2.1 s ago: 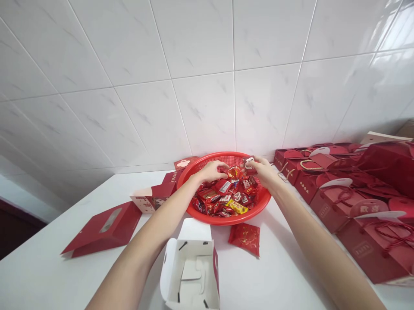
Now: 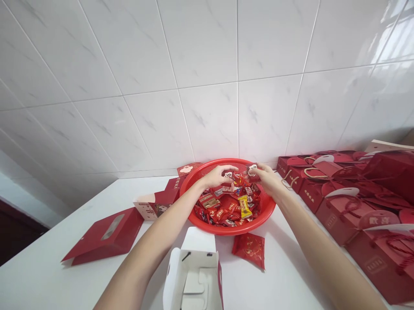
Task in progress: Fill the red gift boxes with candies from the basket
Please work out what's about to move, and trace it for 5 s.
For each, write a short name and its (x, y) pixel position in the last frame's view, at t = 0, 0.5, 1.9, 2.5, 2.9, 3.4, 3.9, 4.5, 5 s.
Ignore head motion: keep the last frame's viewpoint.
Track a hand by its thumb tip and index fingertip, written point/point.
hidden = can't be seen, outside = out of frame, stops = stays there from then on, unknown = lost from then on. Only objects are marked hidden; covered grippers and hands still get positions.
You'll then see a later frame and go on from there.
yellow wrapped candy: (245, 207) (245, 207) (245, 207) (245, 207) (245, 207) (243, 197) (238, 178) (238, 195) (238, 195)
left hand: (232, 181)/(240, 171) (229, 186)/(238, 180) (235, 196)/(241, 188) (231, 188)/(239, 186) (232, 218)/(244, 202) (236, 207)/(232, 203) (232, 185)/(232, 184) (227, 206)/(227, 204) (219, 223)/(223, 211)

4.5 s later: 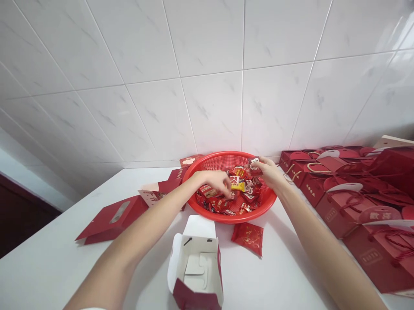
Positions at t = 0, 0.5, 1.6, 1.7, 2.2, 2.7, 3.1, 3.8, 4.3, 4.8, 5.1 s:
red gift box with cord handles: (197, 269) (197, 269) (197, 269) (197, 269) (197, 269) (197, 269) (197, 269) (197, 269) (197, 269) (197, 269) (201, 293)
handful of wrapped candies: (254, 165) (254, 167) (245, 173) (244, 172) (245, 171) (244, 172) (243, 171) (242, 171) (238, 172) (207, 213) (206, 234)
left hand: (228, 198)/(227, 195) (219, 213)/(224, 203) (242, 181)/(240, 182) (243, 181)/(240, 183) (235, 179)/(236, 177) (240, 176)/(242, 171) (240, 176)/(238, 170) (242, 175)/(237, 173) (236, 174)/(231, 168) (195, 245)/(188, 228) (188, 294)/(190, 250)
right hand: (250, 165)/(250, 161) (250, 166)/(249, 163) (240, 180)/(241, 171) (240, 179)/(241, 171) (241, 176)/(242, 168) (241, 174)/(243, 168) (240, 175)/(244, 170) (240, 174)/(241, 169) (234, 172)/(234, 166) (206, 212)/(204, 204) (190, 246)/(190, 234)

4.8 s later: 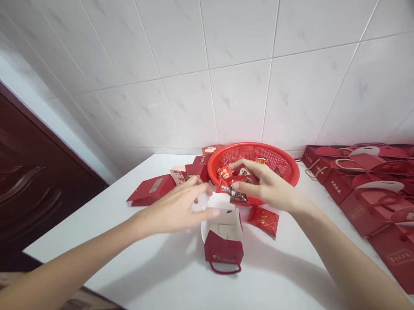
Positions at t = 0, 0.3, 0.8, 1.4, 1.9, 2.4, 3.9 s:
red gift box with cord handles: (223, 234) (224, 246) (225, 253) (230, 257) (240, 259) (232, 241) (232, 244)
handful of wrapped candies: (233, 183) (231, 200) (220, 245) (220, 245) (220, 245) hidden hidden
left hand: (220, 210)/(213, 199) (214, 242)/(213, 217) (213, 251)/(218, 217) (216, 248)/(222, 222) (221, 257)/(220, 236) (219, 240)/(224, 220) (227, 240)/(231, 220)
right hand: (232, 183)/(229, 178) (218, 207)/(216, 200) (208, 214)/(206, 212) (241, 235)/(242, 225) (252, 239)/(246, 230) (253, 238)/(258, 233) (234, 236)/(248, 230)

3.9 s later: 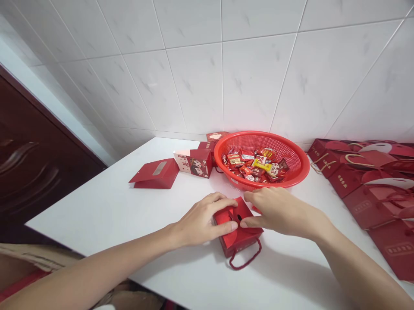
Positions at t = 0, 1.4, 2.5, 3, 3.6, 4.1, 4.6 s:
red gift box with cord handles: (237, 229) (231, 217) (231, 221) (232, 241) outside outside outside
left hand: (235, 225)/(238, 206) (227, 221)/(223, 207) (227, 220)/(225, 203) (216, 197)/(218, 182) unknown
right hand: (242, 222)/(256, 217) (248, 218)/(253, 210) (245, 215)/(243, 210) (239, 204)/(238, 200) (257, 201)/(276, 215) (315, 222)/(321, 230) (290, 240)/(306, 252)

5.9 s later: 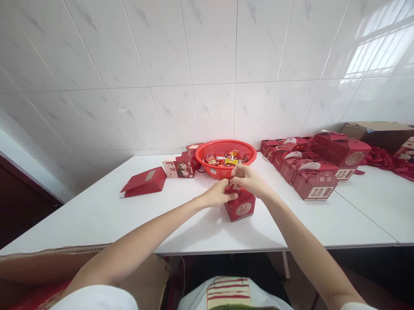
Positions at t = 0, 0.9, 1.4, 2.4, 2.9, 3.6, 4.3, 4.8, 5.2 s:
red gift box with cord handles: (239, 201) (375, 184) (343, 183) stops
red gift box with oval window: (146, 182) (146, 182) (146, 182) (148, 181) (166, 185) (204, 193) (222, 194) stops
left hand: (237, 195)/(234, 192) (234, 187)/(237, 179) (200, 200)/(203, 192) (147, 169)/(138, 175) unknown
right hand: (233, 183)/(234, 176) (403, 135)/outside (341, 155)/(349, 156) (212, 275)/(200, 255) (203, 262)/(202, 259) (230, 178)/(230, 182) (232, 167)/(229, 172) (240, 159)/(239, 165) (239, 149)/(240, 152)

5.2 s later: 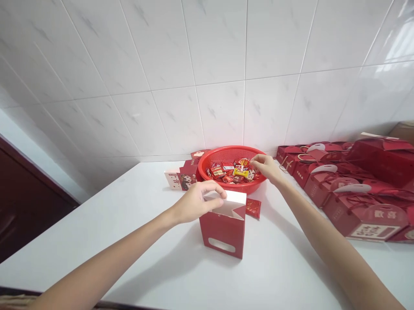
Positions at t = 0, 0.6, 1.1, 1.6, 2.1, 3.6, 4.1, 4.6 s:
red gift box with oval window: (223, 226) (228, 198) stops
red sachet with gold print: (252, 208) (252, 208) (252, 208) (252, 208) (251, 209) (242, 152) (241, 159) (242, 159)
left hand: (225, 200)/(226, 202) (226, 170)/(229, 172) (255, 180)/(260, 179) unknown
right hand: (250, 162)/(252, 165) (242, 165)/(244, 168) (244, 160)/(245, 162) (259, 200)/(257, 210) (259, 212)/(253, 214) (242, 153)/(247, 153) (242, 156)/(246, 157) (245, 157)/(249, 159)

